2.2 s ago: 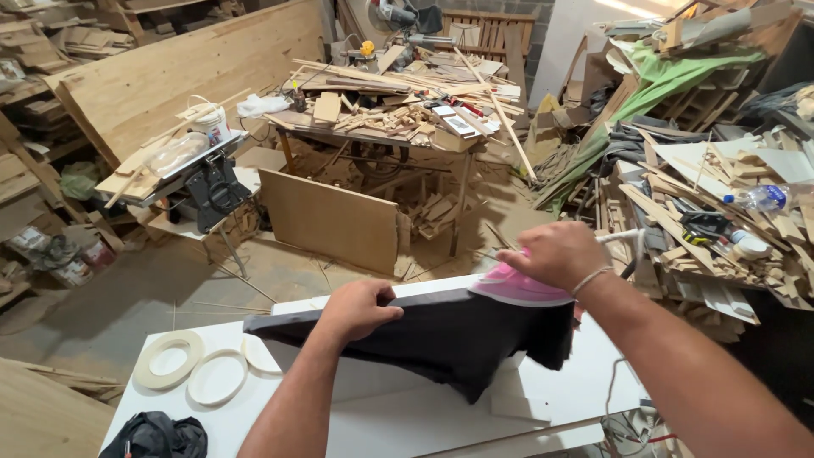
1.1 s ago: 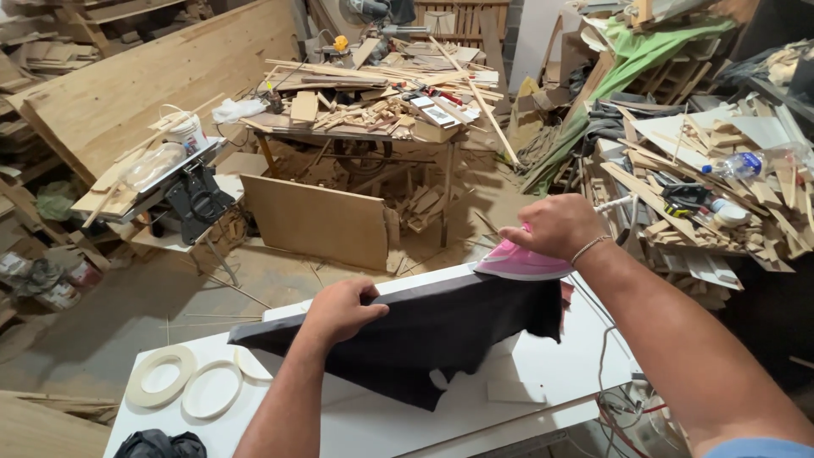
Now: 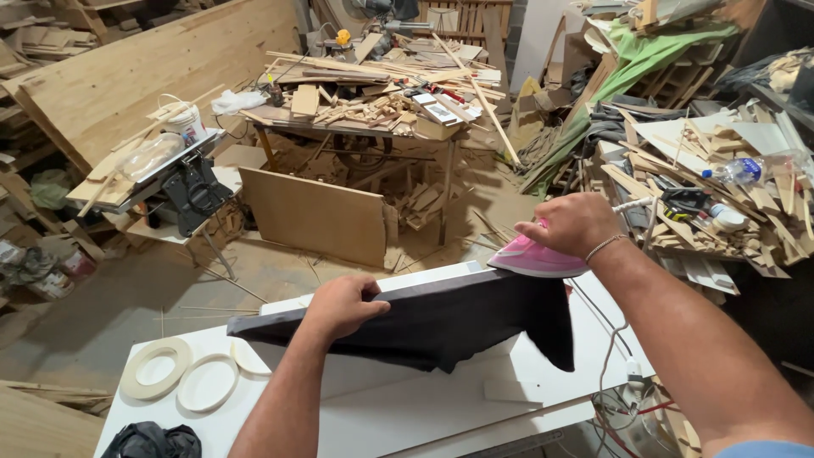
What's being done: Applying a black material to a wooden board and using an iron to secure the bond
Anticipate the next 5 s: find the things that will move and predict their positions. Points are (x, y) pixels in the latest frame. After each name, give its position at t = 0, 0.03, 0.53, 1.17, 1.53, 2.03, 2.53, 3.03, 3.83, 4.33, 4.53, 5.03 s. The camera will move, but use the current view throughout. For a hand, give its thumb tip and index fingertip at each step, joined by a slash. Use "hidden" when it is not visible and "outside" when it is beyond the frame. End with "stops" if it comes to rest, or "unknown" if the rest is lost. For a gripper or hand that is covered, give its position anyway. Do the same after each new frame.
pink clothes iron: (539, 256) (539, 255) (539, 257) (537, 257) (537, 256) (520, 260) (482, 268) (444, 273) (456, 275) (542, 257) (533, 259) (434, 279)
black cloth sheet: (426, 322) (426, 322) (428, 336) (426, 336) (417, 331) (422, 327) (416, 342) (405, 336) (409, 330) (412, 321) (410, 322) (399, 332)
left hand: (387, 307)/(378, 298) (387, 307)/(378, 298) (386, 307)/(378, 298) (385, 309)/(378, 299) (386, 308)/(379, 300) (385, 308)/(378, 299) (382, 308)/(381, 281) (383, 311)/(372, 250) (384, 306)/(379, 294) stops
right hand: (520, 228)/(548, 226) (520, 228)/(548, 226) (520, 228)/(545, 226) (520, 227)/(547, 226) (519, 226)/(548, 226) (501, 231)/(530, 232) (457, 238)/(488, 239) (418, 245)/(448, 245) (435, 250)/(465, 247) (525, 228)/(556, 236) (516, 232)/(546, 234) (412, 255)/(445, 249)

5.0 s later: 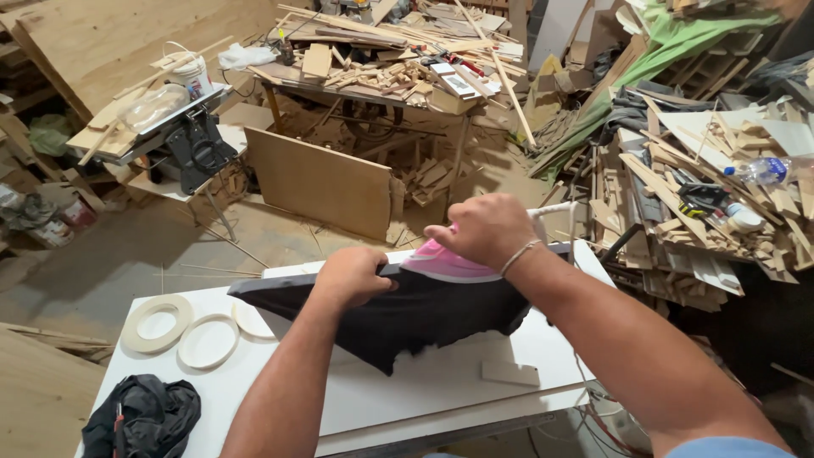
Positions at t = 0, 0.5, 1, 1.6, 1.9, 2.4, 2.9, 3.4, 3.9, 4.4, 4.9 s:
pink clothes iron: (450, 261) (529, 252) (558, 247) (449, 262) (477, 257) (566, 243) (521, 259) (444, 267) (517, 249) (551, 241) (481, 246)
black cloth sheet: (410, 312) (415, 309) (419, 312) (414, 315) (418, 314) (421, 318) (424, 303) (408, 316) (419, 304) stops
right hand: (431, 235)/(464, 231) (513, 219)/(544, 230) (543, 216)/(577, 222) (428, 234)/(460, 232) (458, 233)/(489, 235) (551, 210)/(582, 221) (507, 233)/(544, 237) (424, 245)/(465, 245) (498, 215)/(528, 229) (528, 210)/(556, 222) (447, 220)/(480, 223)

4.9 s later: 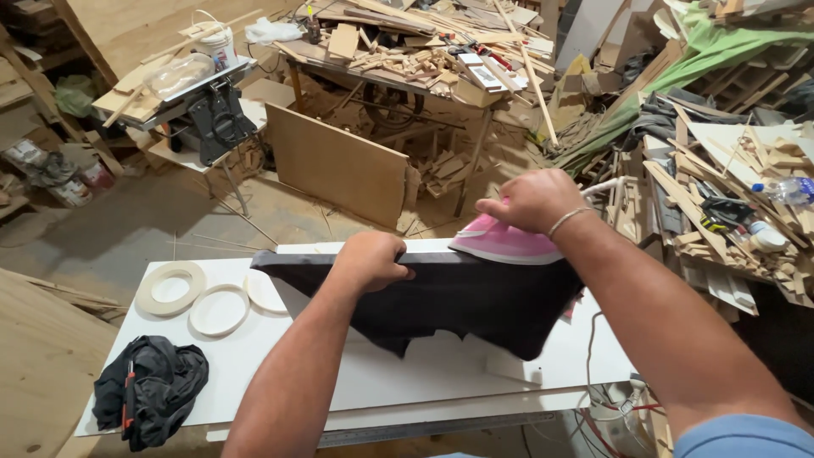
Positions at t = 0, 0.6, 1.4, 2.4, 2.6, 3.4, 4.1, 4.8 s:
pink clothes iron: (506, 240) (480, 245) (592, 249) (478, 257) (512, 255) (584, 253) (481, 251) (475, 251)
right hand: (476, 210)/(507, 217) (453, 212)/(485, 219) (579, 207)/(620, 236) (459, 227)/(491, 230) (495, 229)/(528, 235) (569, 219)/(607, 242) (463, 220)/(497, 226) (454, 219)/(489, 222)

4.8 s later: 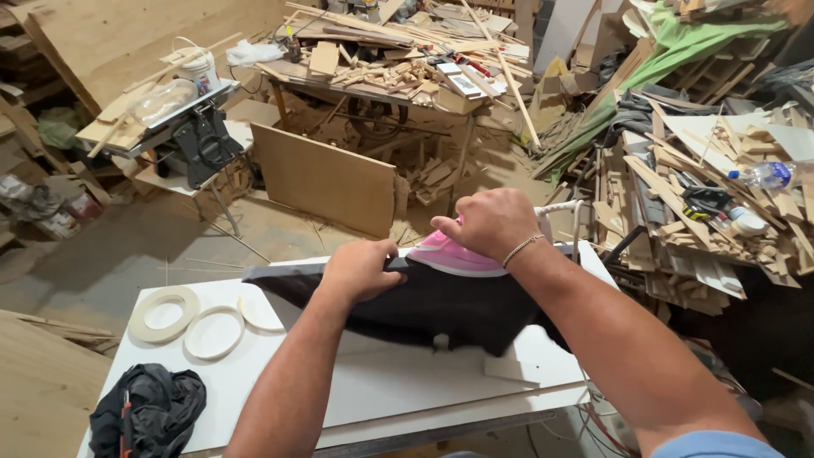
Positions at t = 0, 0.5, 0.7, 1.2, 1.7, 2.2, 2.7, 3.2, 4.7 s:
pink clothes iron: (458, 253) (457, 254) (457, 254) (452, 255) (409, 258) (388, 257) (389, 259) (383, 259) (378, 262)
black cloth sheet: (429, 305) (415, 301) (415, 301) (419, 302) (410, 308) (412, 320) stops
left hand: (398, 277)/(392, 259) (351, 276)/(345, 265) (340, 279)/(334, 266) (335, 288)/(309, 276) (333, 290)/(306, 277) (327, 278)/(319, 264) (325, 282)/(317, 268) (319, 289)/(313, 275) (318, 292)/(313, 278)
right hand: (435, 223)/(470, 225) (437, 223)/(469, 226) (435, 224)/(469, 226) (429, 223)/(463, 226) (385, 226)/(421, 228) (361, 226)/(400, 226) (366, 227)/(404, 227) (355, 226)/(395, 227) (350, 228)/(392, 229)

